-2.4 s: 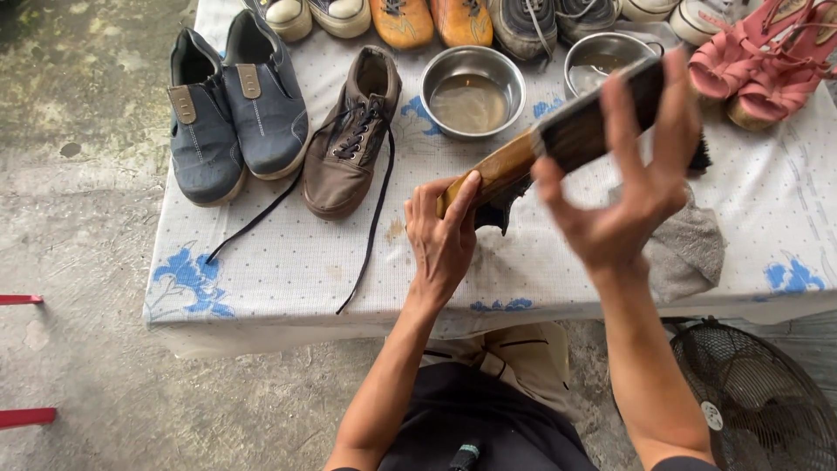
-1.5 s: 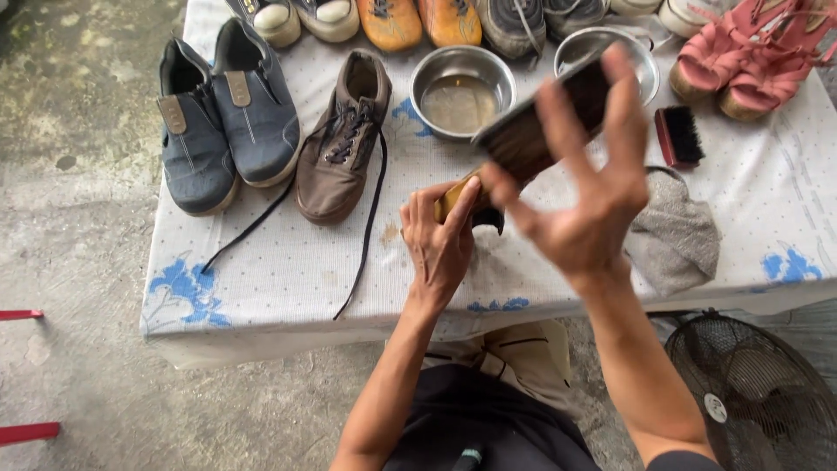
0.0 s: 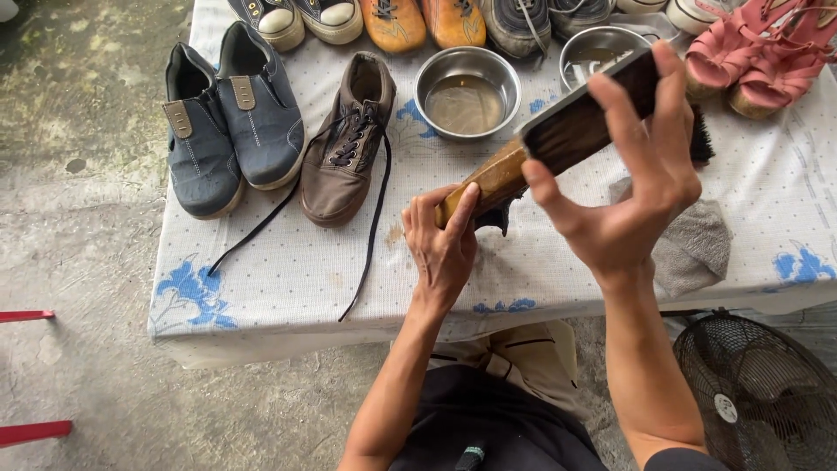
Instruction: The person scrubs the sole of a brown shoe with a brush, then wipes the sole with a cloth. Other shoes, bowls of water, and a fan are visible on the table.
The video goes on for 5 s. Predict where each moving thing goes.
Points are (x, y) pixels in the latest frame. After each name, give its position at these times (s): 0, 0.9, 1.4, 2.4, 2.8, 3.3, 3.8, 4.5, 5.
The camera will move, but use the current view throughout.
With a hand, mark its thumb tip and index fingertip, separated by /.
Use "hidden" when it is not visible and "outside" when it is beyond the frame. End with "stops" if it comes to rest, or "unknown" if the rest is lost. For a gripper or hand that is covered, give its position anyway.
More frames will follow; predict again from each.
dark wooden brush with white bristles: (588, 113) (574, 117) (590, 100) (617, 130) (598, 138) (556, 160) (602, 132) (570, 156) (596, 133)
right hand: (537, 160)/(598, 80) (520, 158)/(566, 87) (529, 143)/(595, 59) (550, 174)/(605, 92) (531, 164)/(584, 95) (495, 199)/(542, 123) (544, 158)/(593, 98) (513, 196)/(561, 124) (534, 149)/(588, 92)

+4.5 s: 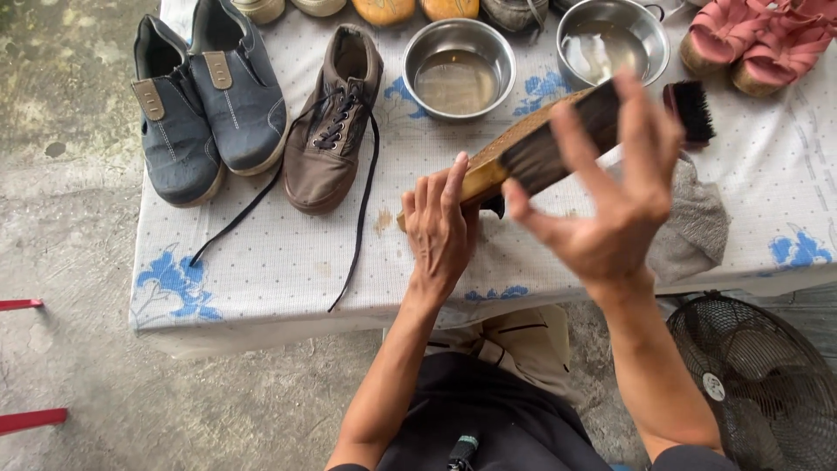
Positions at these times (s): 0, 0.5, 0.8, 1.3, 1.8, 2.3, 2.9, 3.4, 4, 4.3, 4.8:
brown laceless shoe with gum sole: (494, 160) (505, 163) (507, 163) (491, 162) (497, 165) (502, 167) (498, 162) (508, 156) (513, 161) (508, 160) (505, 166)
dark wooden brush with white bristles: (566, 139) (594, 112) (601, 116) (545, 155) (575, 138) (590, 138) (572, 148) (625, 123) (649, 90) (635, 89) (629, 107)
left hand: (468, 189)/(457, 159) (466, 192)/(466, 158) (465, 194)/(465, 159) (478, 186)/(457, 158) (478, 189)/(459, 158) (482, 188)/(460, 158) (461, 195)/(449, 159) (453, 191)/(442, 160) (455, 193)/(443, 164) (447, 200)/(436, 166) (440, 208)/(424, 175)
right hand: (504, 182)/(557, 103) (527, 130)/(587, 66) (535, 138)/(596, 76) (486, 186)/(539, 120) (508, 166)/(568, 99) (526, 173)/(586, 102) (513, 194)/(580, 121) (563, 160)/(656, 95) (605, 117)/(677, 47) (628, 106)/(647, 48) (625, 126)/(615, 63)

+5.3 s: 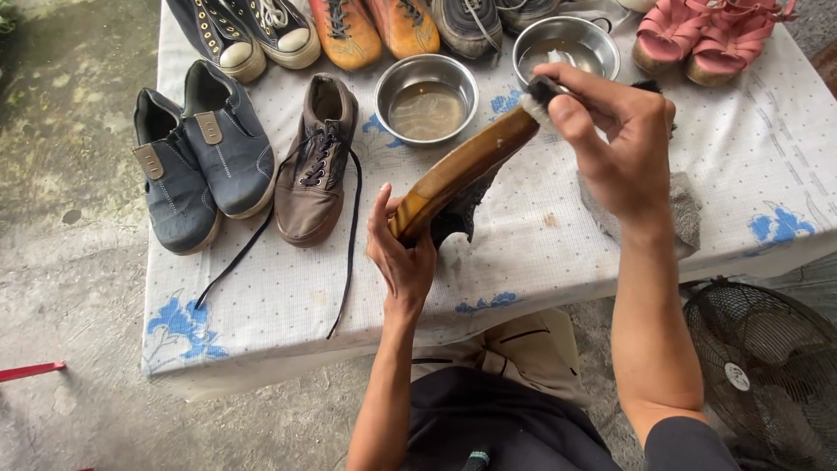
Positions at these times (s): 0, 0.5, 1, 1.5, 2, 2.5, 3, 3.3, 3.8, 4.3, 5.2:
dark wooden brush with white bristles: (547, 98) (541, 107) (561, 94) (540, 112) (576, 119) (581, 118) (584, 94) (611, 85) (564, 97) (591, 93) (579, 104)
left hand: (417, 212)/(384, 191) (411, 213)/(374, 192) (416, 209)/(380, 188) (410, 213)/(377, 194) (415, 212)/(394, 197) (414, 214)/(399, 198) (419, 211)/(407, 195) (419, 210)/(407, 195) (420, 213)/(411, 196) (423, 210)/(422, 191) (418, 211)/(412, 201)
right hand: (556, 102)/(538, 72) (517, 135)/(552, 73) (535, 118)/(575, 60) (520, 145)/(554, 75) (547, 145)/(586, 83) (539, 149)/(592, 82) (552, 146)/(594, 55) (604, 134)/(621, 55) (545, 138)/(588, 78) (571, 110)/(618, 74) (560, 136)/(601, 87)

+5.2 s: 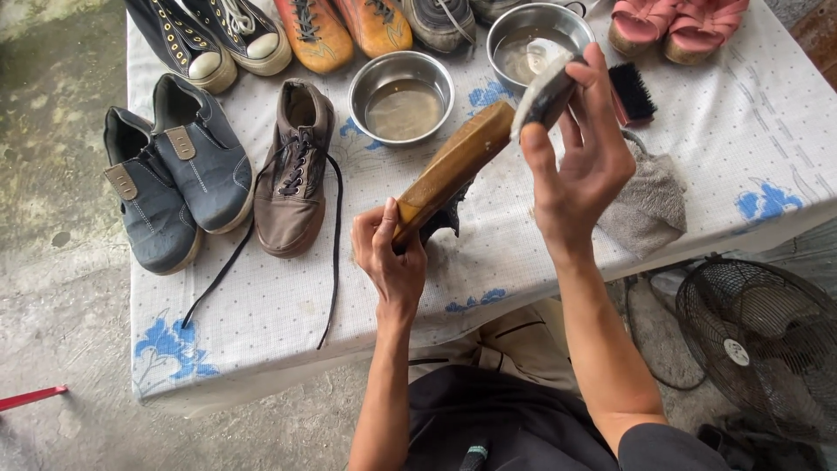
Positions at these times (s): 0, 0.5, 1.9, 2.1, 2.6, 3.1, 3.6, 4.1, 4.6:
brown laceless shoe with gum sole: (449, 179) (450, 178) (414, 204) (404, 206) (398, 204) (395, 178) (401, 184) (393, 181) (391, 182)
dark wooden brush with white bristles: (545, 96) (553, 86) (492, 116) (480, 129) (454, 131) (437, 103) (420, 133) (389, 88) (390, 112)
left hand: (398, 214)/(389, 205) (400, 215)/(390, 203) (382, 230)/(352, 222) (378, 234)/(346, 226) (368, 213)/(353, 191) (381, 185)/(378, 137) (387, 190)/(389, 145) (383, 189)/(384, 143) (381, 185)/(382, 141)
right hand: (529, 129)/(567, 76) (537, 110)/(573, 67) (500, 143)/(499, 82) (494, 178)/(487, 85) (488, 182)/(435, 94) (472, 156)/(424, 68) (436, 199)/(414, 131) (399, 156)/(375, 56) (398, 195)/(371, 117)

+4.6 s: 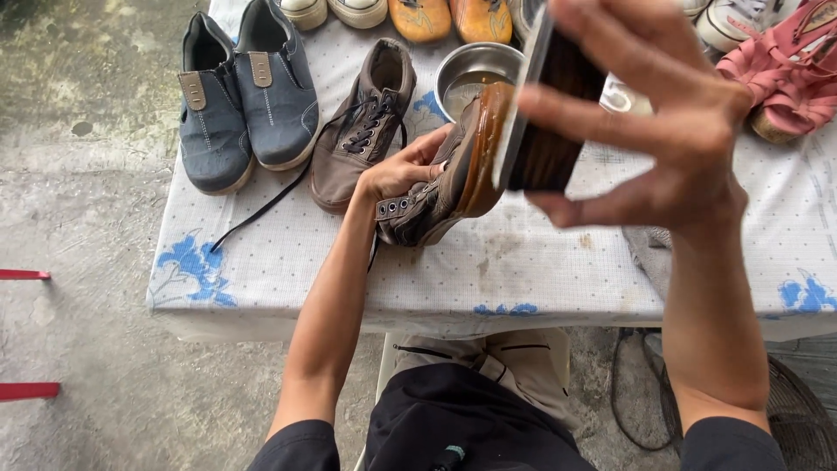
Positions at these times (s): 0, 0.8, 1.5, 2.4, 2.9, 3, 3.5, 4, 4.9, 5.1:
brown laceless shoe with gum sole: (452, 170) (445, 170) (446, 169) (455, 178) (456, 179) (451, 180) (452, 178) (451, 173) (499, 201) (521, 184)
dark wooden brush with white bristles: (549, 102) (546, 93) (537, 109) (606, 81) (595, 87) (574, 139) (598, 76) (579, 100) (663, 93) (682, 135)
left hand: (444, 171)/(455, 128) (440, 174)/(471, 128) (445, 173)/(464, 124) (444, 181)/(461, 132) (444, 183)/(458, 132) (446, 180)/(456, 132) (442, 181)/(467, 138) (443, 179)/(454, 128) (467, 192)/(480, 167) (483, 180)/(490, 137)
right hand: (517, 186)/(532, 101) (498, 166)/(527, 89) (527, 196)/(531, 103) (617, 137)/(619, 49) (603, 142)/(598, 51) (568, 216)/(576, 125) (592, 140)/(602, 42) (550, 158)/(562, 85) (702, 144)/(703, 57) (677, 196)/(704, 107)

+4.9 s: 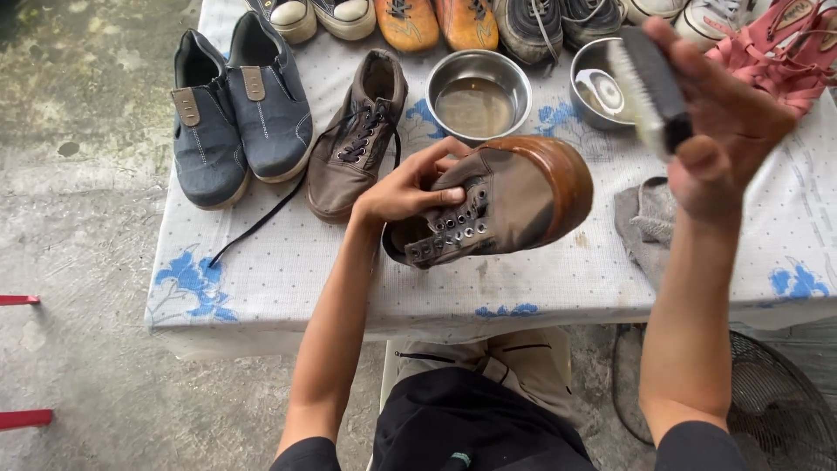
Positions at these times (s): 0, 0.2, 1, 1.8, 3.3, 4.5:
brown laceless shoe with gum sole: (494, 203) (515, 184) (487, 191) (486, 182) (462, 182) (481, 206)
dark wooden brush with white bristles: (649, 92) (669, 131) (554, 155) (558, 141) (586, 146) (475, 90)
left hand: (463, 195)/(474, 170) (477, 183)/(483, 141) (438, 211)/(461, 162) (435, 200)/(444, 157) (433, 200)/(370, 145) (445, 219)/(405, 159)
right hand: (688, 139)/(684, 56) (667, 190)/(688, 103) (533, 183)/(553, 143) (537, 157)/(555, 132) (610, 154)/(606, 148) (464, 90)/(450, 66)

